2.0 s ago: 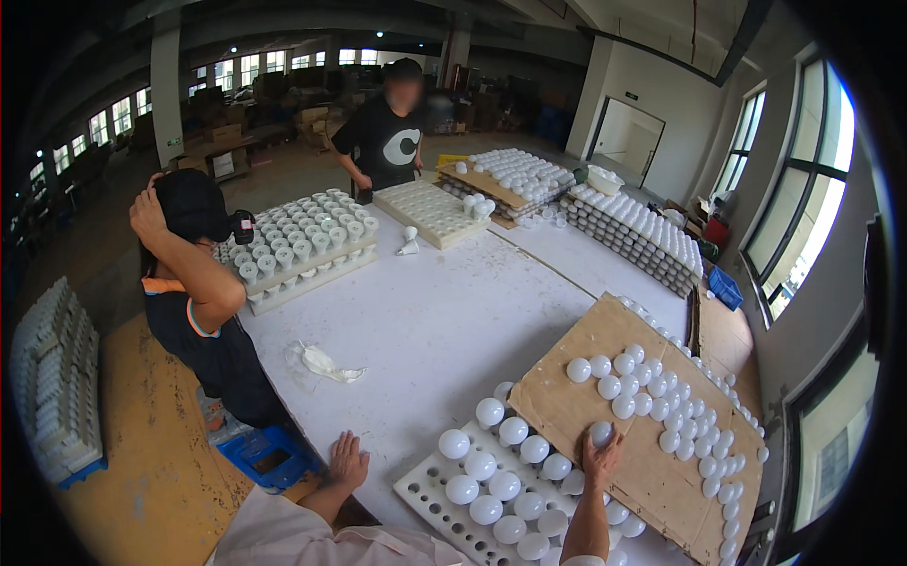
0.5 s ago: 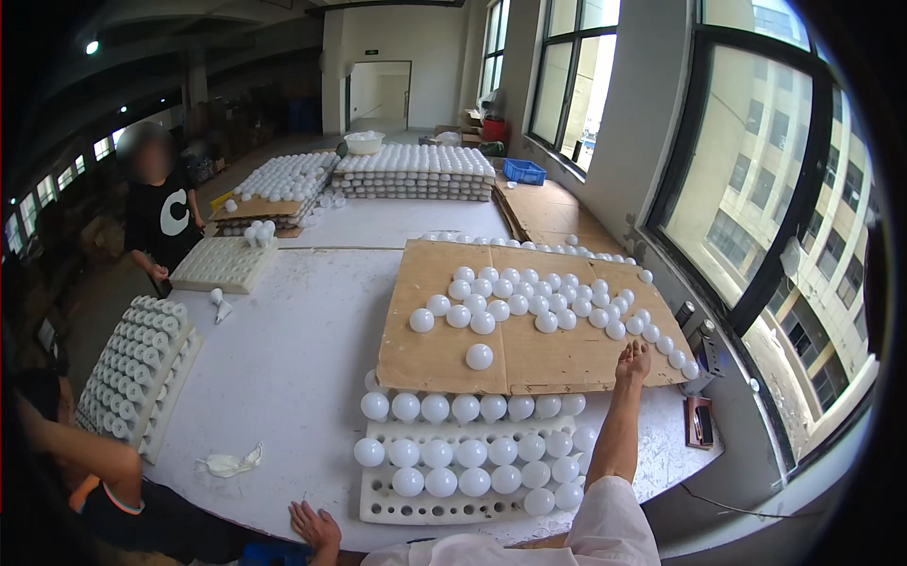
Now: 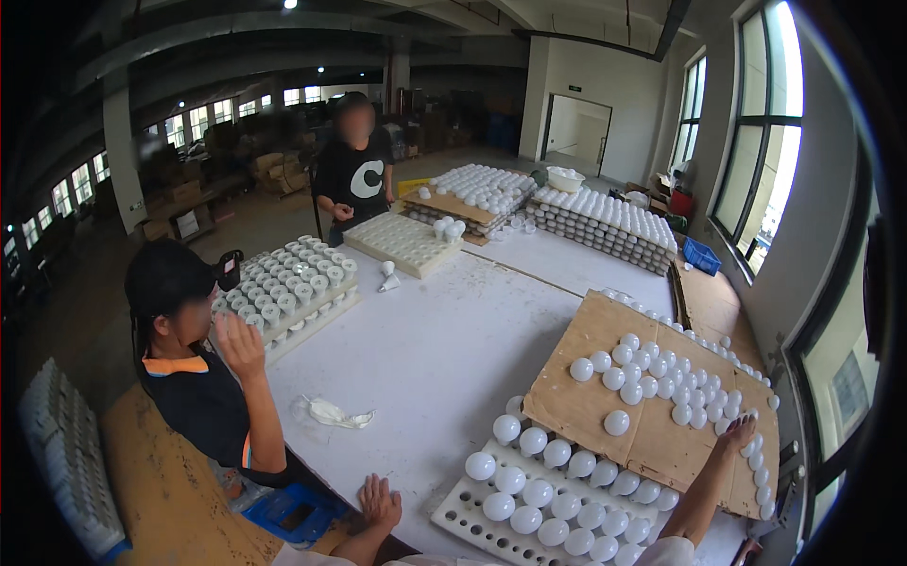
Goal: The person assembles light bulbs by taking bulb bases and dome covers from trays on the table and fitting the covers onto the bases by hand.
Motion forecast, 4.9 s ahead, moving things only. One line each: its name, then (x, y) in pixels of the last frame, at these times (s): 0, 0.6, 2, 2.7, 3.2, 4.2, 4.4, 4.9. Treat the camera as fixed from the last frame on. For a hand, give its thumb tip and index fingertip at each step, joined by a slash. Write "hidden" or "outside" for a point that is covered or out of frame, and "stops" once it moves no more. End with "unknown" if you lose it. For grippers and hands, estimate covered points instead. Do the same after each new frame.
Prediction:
white dome cover: (616, 422) (616, 422) (653, 422) (704, 478) hidden hidden hidden hidden
left hand: (400, 495)/(387, 480) (392, 496)/(380, 480) (399, 498)/(386, 481) (396, 500)/(382, 483) (384, 492)/(374, 477) (447, 523)/(438, 499) (444, 519)/(436, 495) (444, 527)/(438, 504)
right hand: (753, 412)/(751, 407) (621, 394)/(628, 382) (647, 425)/(667, 411) (711, 473)/(717, 467) outside outside outside outside

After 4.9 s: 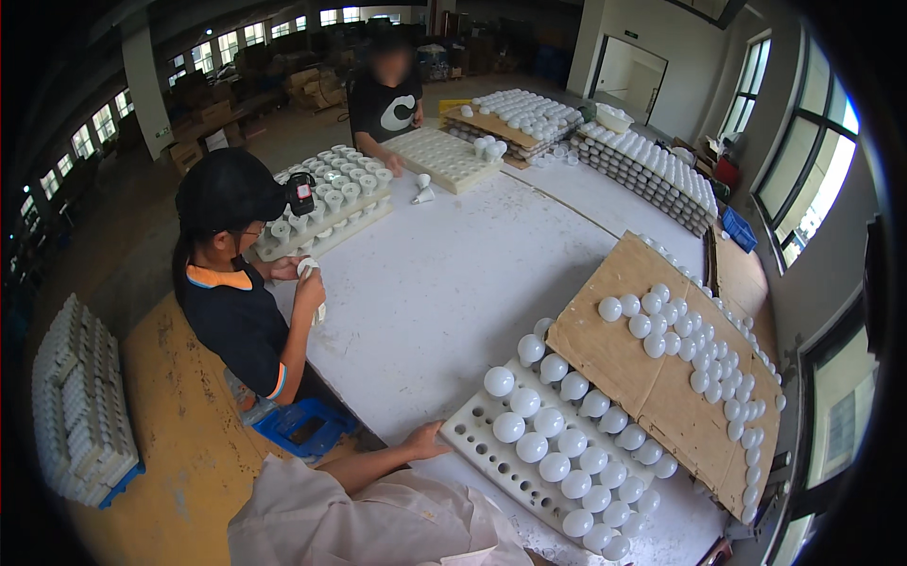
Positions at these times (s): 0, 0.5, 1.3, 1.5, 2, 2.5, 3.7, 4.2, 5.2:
white dome cover: hidden (642, 548) (638, 565) (637, 560) (572, 488) (527, 463) (483, 482) (479, 485) (555, 503)
white bulb base: (308, 267) (308, 267) (429, 344) (434, 349) (497, 414) (494, 416) (468, 440) (468, 448) (538, 469)
left hand: (447, 449)/(445, 424) (413, 424)/(417, 406) (413, 354)/(417, 331) (422, 357)/(420, 336) (467, 445)/(476, 433) (483, 473)/(490, 466) (462, 490)/(466, 481) (467, 488)/(466, 482) (436, 425)/(435, 429)
right hand: outside (659, 544)/(658, 545) (648, 563)/(654, 564) (644, 554)/(652, 557) (559, 498)/(590, 472) (515, 479)/(541, 443) (461, 494)/(488, 455) (456, 488)/(472, 461) (539, 513)/(566, 493)

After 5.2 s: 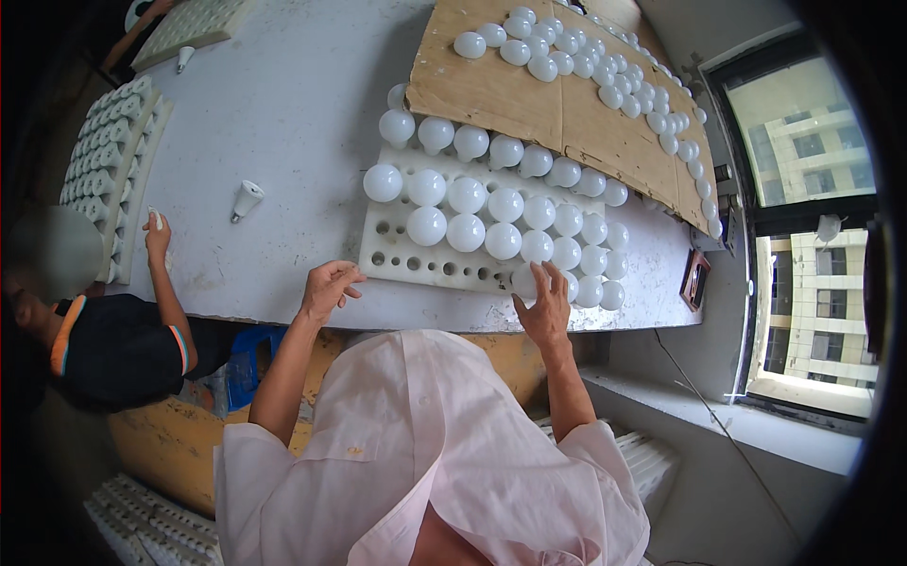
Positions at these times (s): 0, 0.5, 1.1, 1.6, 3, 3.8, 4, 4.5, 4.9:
white bulb base: (248, 198) (236, 192) (241, 183) (283, 212) (450, 271) (454, 277) (458, 273) hidden hidden
white dome cover: (469, 44) (469, 44) (469, 44) (486, 58) (480, 263) (481, 285) (492, 293) stops
left hand: (354, 271)/(356, 273) (255, 210)/(232, 204) (254, 200)/(229, 194) (303, 230)/(295, 224) (451, 303)/(441, 275) (461, 305)/(444, 287) (475, 315)/(454, 298) (488, 295)/(459, 302) (484, 295)/(452, 306)
right hand: (517, 298)/(533, 265) (529, 260)/(539, 237) (475, 93)/(488, 64) (480, 67)/(495, 54) (473, 304)/(458, 236) (452, 299)/(443, 266) (464, 304)/(461, 287) stops

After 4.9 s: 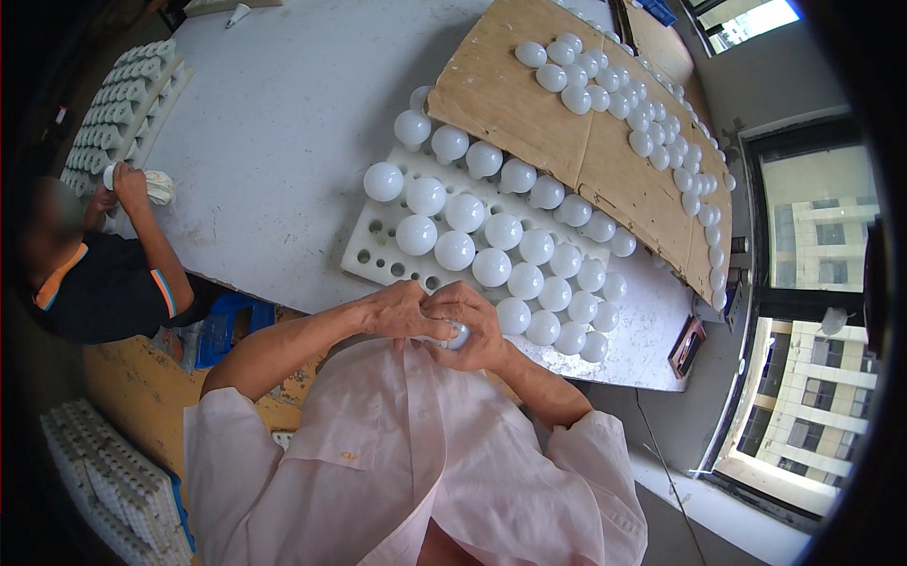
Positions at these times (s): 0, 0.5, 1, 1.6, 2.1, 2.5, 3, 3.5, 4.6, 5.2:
white dome cover: (455, 335) (459, 341) (458, 340) (480, 327) (472, 301) (474, 303) (481, 312) stops
white bulb base: (112, 177) (112, 177) (112, 177) (112, 177) (112, 177) (112, 177) (112, 177) (112, 177) (252, 140) (163, 153)
white dome cover: (575, 99) (575, 99) (575, 99) (575, 99) (575, 99) (575, 99) (575, 99) (575, 99) (597, 170) (470, 220)
left hand: (454, 337)/(423, 335) (455, 338)/(429, 342) (465, 358)/(429, 343) (428, 318)/(413, 293) (337, 260)/(326, 243) (368, 262)/(359, 254) (365, 263)/(357, 256) (360, 278)/(358, 271) (286, 180)/(282, 199) (376, 247)/(398, 226)
right hand: (432, 339)/(431, 317) (440, 341)/(437, 322) (448, 345)/(443, 323) (455, 343)/(485, 301) (468, 322)/(479, 290) (489, 291)/(497, 267) (484, 293)/(491, 269) (550, 170)/(566, 145) (594, 174)/(604, 158) (462, 258)/(472, 198)

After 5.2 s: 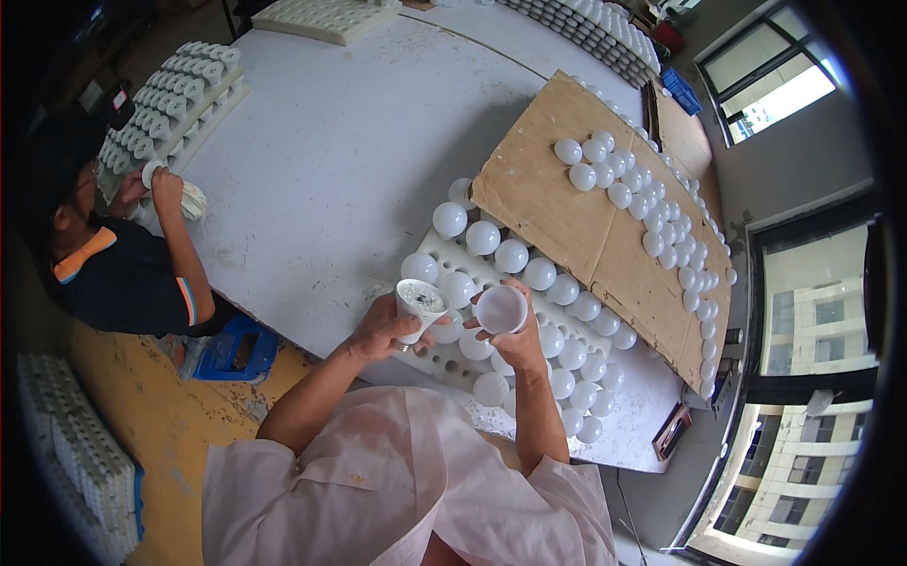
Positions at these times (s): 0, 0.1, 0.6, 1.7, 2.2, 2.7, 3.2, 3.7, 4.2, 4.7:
white bulb base: (419, 303) (441, 327) (449, 353) (425, 396) (437, 384) hidden hidden hidden hidden hidden
white dome cover: (500, 308) (500, 319) (490, 339) (446, 388) (459, 373) stops
left hand: (415, 318)/(434, 300) (430, 335)/(446, 320) (437, 361)/(450, 348) (429, 402)/(419, 374) (445, 389)/(431, 382) (365, 297)/(363, 293) (390, 317)/(382, 312) (395, 307)/(383, 301) (381, 321)/(372, 315) (376, 321)/(366, 318)
right hand: (488, 340)/(502, 286) (487, 344)/(500, 294) (481, 367)/(484, 309) (421, 394)/(421, 359) (435, 387)/(448, 356) (456, 390)/(455, 362) (500, 350)/(509, 330) (571, 248)/(597, 222) (630, 178)/(649, 171) (609, 205)/(623, 189)

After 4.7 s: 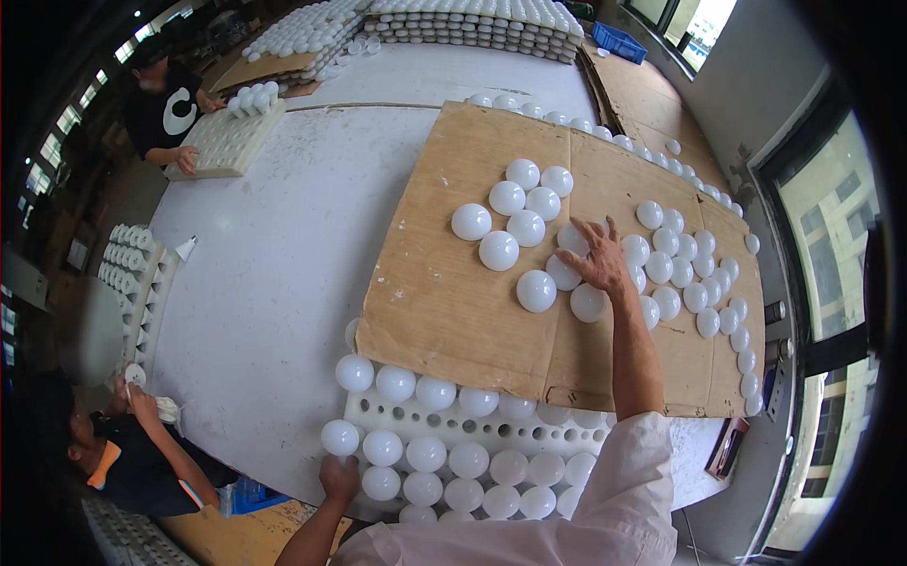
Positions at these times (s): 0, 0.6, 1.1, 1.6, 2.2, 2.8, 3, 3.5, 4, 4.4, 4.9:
white bulb base: (135, 375) (135, 375) (135, 375) (135, 375) (232, 389) (245, 383) (245, 437) (250, 561) outside outside outside
white dome cover: hidden (526, 176) (479, 217) (521, 217) (558, 499) (515, 503) (472, 507) (398, 514) (402, 534) (402, 540) (388, 542)
left hand: (352, 460)/(343, 459) (360, 462)/(349, 455) (364, 457)/(350, 446) (372, 450)/(356, 440) (260, 368)/(247, 390) (273, 378)/(270, 381) (288, 417)/(290, 403) (323, 528)/(330, 494) (367, 563)/(373, 532) (371, 565)/(378, 533) (376, 560)/(380, 530)
right hand: (558, 258)/(575, 221) (517, 183)/(533, 157) (476, 228)/(480, 197) (513, 232)/(523, 195) (542, 500)/(572, 472) (495, 510)/(530, 475) (446, 528)/(486, 480) (386, 538)/(396, 486) (396, 560)/(397, 501) (396, 565)/(391, 515) (385, 559)/(364, 521)

